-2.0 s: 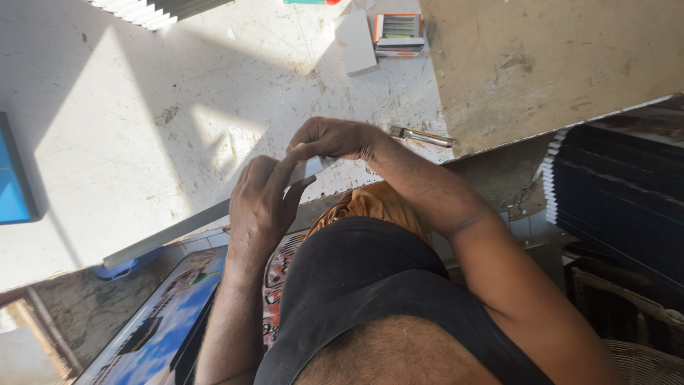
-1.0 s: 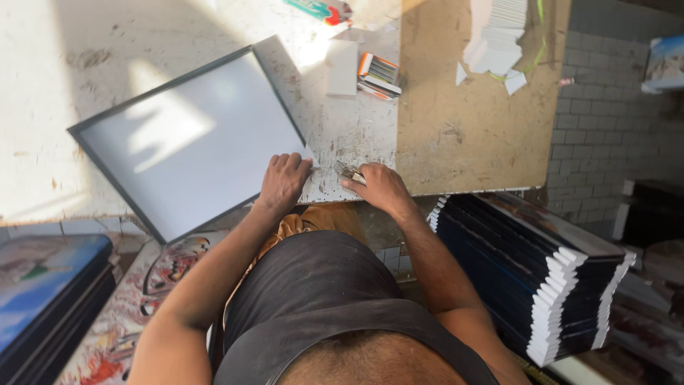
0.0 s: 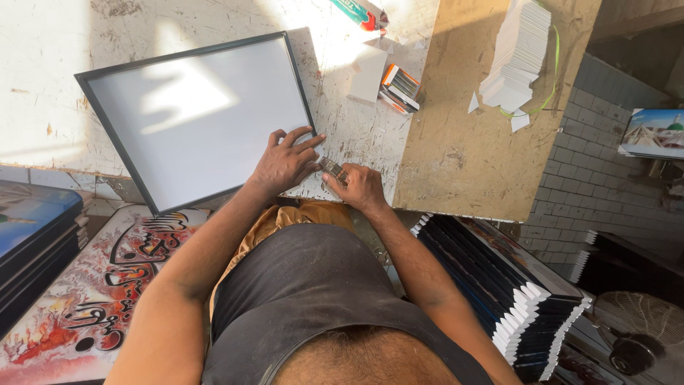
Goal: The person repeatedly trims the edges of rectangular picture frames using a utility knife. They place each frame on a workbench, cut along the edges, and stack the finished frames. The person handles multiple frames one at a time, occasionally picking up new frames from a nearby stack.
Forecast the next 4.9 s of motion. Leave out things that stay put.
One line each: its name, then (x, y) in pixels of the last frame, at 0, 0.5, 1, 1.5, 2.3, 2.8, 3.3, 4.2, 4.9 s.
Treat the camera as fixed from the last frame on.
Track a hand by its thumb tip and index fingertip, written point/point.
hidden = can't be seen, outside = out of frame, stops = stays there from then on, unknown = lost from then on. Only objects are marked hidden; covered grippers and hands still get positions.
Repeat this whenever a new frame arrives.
black picture frame with yellow and blue print: (199, 120) (205, 116) (216, 115) (205, 182) (236, 151) (200, 150) (189, 179) (220, 126) (206, 125)
metal stapler: (333, 170) (358, 175) (372, 185) (372, 185) hidden hidden hidden (347, 174) (339, 169)
white card corner protector: (318, 158) (318, 152) (338, 143) (342, 147) hidden hidden hidden (250, 19) hidden
white card corner protector: hidden hidden hidden (375, 63) (294, 141) (273, 133) (306, 181) (314, 162) (317, 162)
left hand: (317, 169)/(310, 160) (251, 189)/(236, 178) (164, 207)/(163, 197) (164, 208)/(145, 190) (290, 173)/(249, 108) (290, 172)/(268, 150) (304, 199)/(281, 157) (314, 176)/(305, 164) (320, 173)/(311, 164)
right hand: (323, 176)/(345, 182) (340, 182)/(361, 180) (364, 104)/(380, 82) (377, 86)/(379, 84) (332, 151)/(353, 128) (321, 164)/(338, 144) (316, 164)/(308, 169) (338, 181)/(353, 172) (337, 175)/(352, 173)

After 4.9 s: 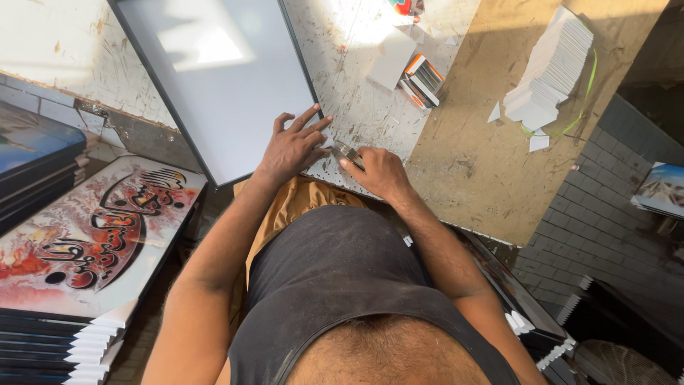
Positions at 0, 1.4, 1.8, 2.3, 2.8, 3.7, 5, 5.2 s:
black picture frame with yellow and blue print: (219, 80) (232, 77) (238, 123) (260, 166) (266, 151) (250, 150) (229, 94) (230, 97)
metal stapler: (348, 155) (381, 179) (381, 179) (381, 179) (381, 179) hidden (361, 161) (356, 154)
white card corner protector: hidden outside (275, 37) hidden hidden hidden (122, 50) (122, 46)
white card corner protector: (326, 144) (329, 143) (384, 136) (426, 161) hidden hidden (306, 16) (309, 17)
white card corner protector: hidden hidden (392, 57) (427, 41) (367, 156) (369, 193) (335, 145) (338, 142)
left hand: (328, 156)/(320, 145) (221, 180)/(225, 178) (200, 208)/(201, 196) (317, 181)/(307, 150) (363, 176)/(333, 120) (368, 216)/(361, 162) (338, 154)/(328, 144) (340, 157)/(327, 148)
right hand: (344, 162)/(359, 163) (376, 112)/(398, 109) (391, 69)/(395, 72) (459, 67)/(457, 63) (400, 164)/(426, 143) (367, 163)/(359, 176) (355, 170)/(373, 171) (350, 165)/(367, 168)

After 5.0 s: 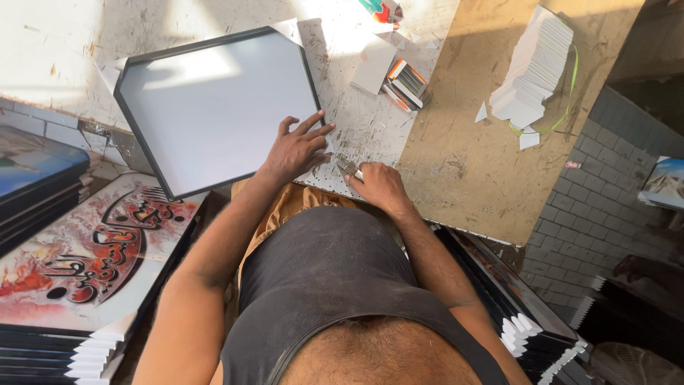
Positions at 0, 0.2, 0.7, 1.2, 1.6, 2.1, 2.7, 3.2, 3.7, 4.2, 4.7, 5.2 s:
black picture frame with yellow and blue print: (217, 109) (218, 112) (217, 114) (222, 117) (204, 102) (211, 151) (249, 163) (244, 163) (232, 180) (212, 187) (185, 123) (244, 92)
metal stapler: (349, 168) (344, 161) (337, 162) (354, 168) (373, 164) (386, 185) (386, 185) (386, 185) (386, 185) (386, 185) (386, 185) (370, 170)
white card corner protector: (110, 73) (110, 68) (108, 71) (125, 88) (89, 63) (51, 127) (44, 210) (56, 203) (72, 205) (101, 183) (10, 190) (232, 192)
white card corner protector: (289, 30) (291, 31) (289, 32) (296, 39) (264, 20) (76, 110) hidden hidden hidden hidden hidden (152, 34)
white card corner protector: (325, 153) (327, 150) (324, 149) (324, 153) (306, 138) (368, 118) hidden hidden hidden hidden (310, 69) outside
white card corner protector: hidden hidden hidden hidden hidden (375, 70) (377, 80) (316, 157) (309, 174) (327, 215) (261, 128) (331, 145)
left hand: (328, 161)/(317, 152) (330, 165)/(317, 156) (329, 164)/(317, 157) (323, 168)/(319, 149) (173, 189)/(175, 183) (169, 235)/(163, 222) (301, 175)/(287, 121) (314, 169)/(278, 124) (317, 194)/(297, 178) (324, 232)/(325, 186) (266, 141)/(255, 118) (336, 159)/(331, 153)
right hand: (346, 177)/(364, 176) (341, 172)/(358, 174) (331, 168)/(349, 173) (339, 173)/(352, 170) (336, 163)/(363, 169) (364, 88)/(376, 83) (409, 114)/(412, 106) (346, 163)/(363, 142) (338, 195)/(357, 157) (324, 187)/(314, 205) (354, 161)/(372, 154) (357, 180)/(374, 178)

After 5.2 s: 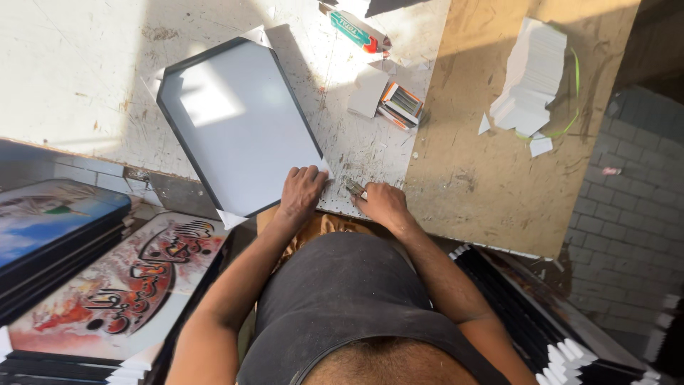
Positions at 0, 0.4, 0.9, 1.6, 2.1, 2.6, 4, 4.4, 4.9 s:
metal stapler: (356, 189) (351, 190) (343, 189) (345, 190) (368, 199) hidden (359, 171) stops
white card corner protector: (153, 83) (158, 86) (160, 89) (165, 91) (166, 82) (164, 87) hidden hidden hidden
white card corner protector: (258, 36) (265, 42) (274, 47) (275, 45) (272, 38) (267, 37) hidden hidden hidden
white card corner protector: (323, 168) (331, 178) (332, 181) (332, 182) (331, 176) hidden hidden hidden hidden
left hand: (329, 182)/(324, 176) (331, 189)/(326, 181) (334, 191)/(327, 186) (337, 192)/(327, 185) (313, 207)/(304, 185) (263, 201)/(268, 198) unknown
right hand: (352, 201)/(371, 198) (349, 199)/(368, 197) (342, 196)/(360, 196) (345, 196)/(362, 198) (355, 207)/(378, 196) (307, 200)/(306, 173) unknown

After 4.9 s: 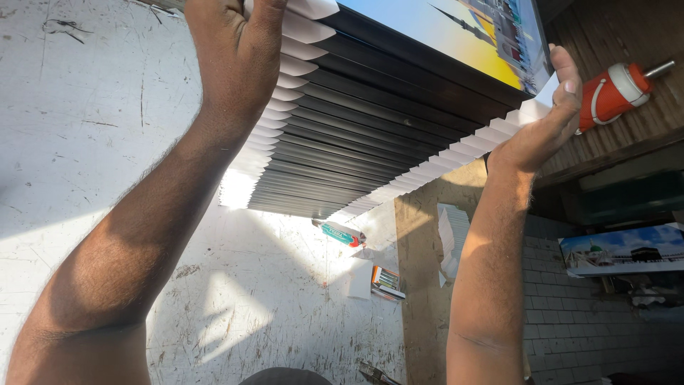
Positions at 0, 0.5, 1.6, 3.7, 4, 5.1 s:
black picture frame with yellow and blue print: (460, 32) (457, 24) (445, 12) hidden hidden hidden
black picture frame with blue Kaaba print: outside outside outside (114, 350) outside outside
left hand: outside/(288, 12) outside/(275, 2) outside outside outside outside
right hand: (564, 90)/(555, 51) (564, 82)/(541, 53) (662, 125)/(671, 53) unknown

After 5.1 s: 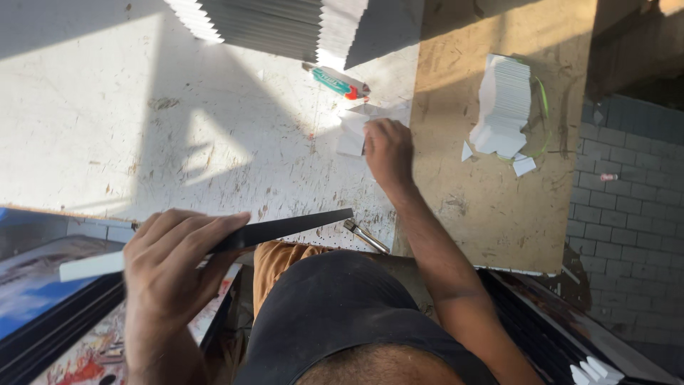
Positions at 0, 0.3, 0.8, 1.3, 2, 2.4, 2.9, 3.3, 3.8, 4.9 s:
black picture frame with blue Kaaba print: (230, 240) (217, 236) (236, 227) (225, 243) (185, 253) (190, 211) (229, 176) (235, 182) (236, 182) (235, 176)
metal stapler: (366, 235) (366, 235) (366, 235) (366, 235) (366, 235) (366, 235) (364, 215) (353, 211) (343, 213) (381, 221)
white card corner protector: (356, 130) (333, 159) (273, 219) (260, 223) (306, 252) (225, 196) (320, 200) (330, 207) (327, 208) (327, 194)
left hand: (248, 241)/(236, 216) (267, 237)/(247, 209) (272, 233)/(226, 207) (273, 248)/(248, 239) (298, 266)/(296, 235) (228, 212)/(211, 197) (327, 209)/(321, 205) (333, 217)/(324, 211) (332, 218)/(321, 215) (237, 269)/(239, 263)
right hand: (368, 131)/(368, 129) (370, 172)/(368, 159) (307, 217)/(312, 198) (302, 230)/(306, 213) (291, 229)/(300, 249) (349, 204)/(364, 195) (362, 227)/(379, 219) (351, 220)/(370, 216) (339, 220)/(357, 218) (364, 155)/(373, 141)

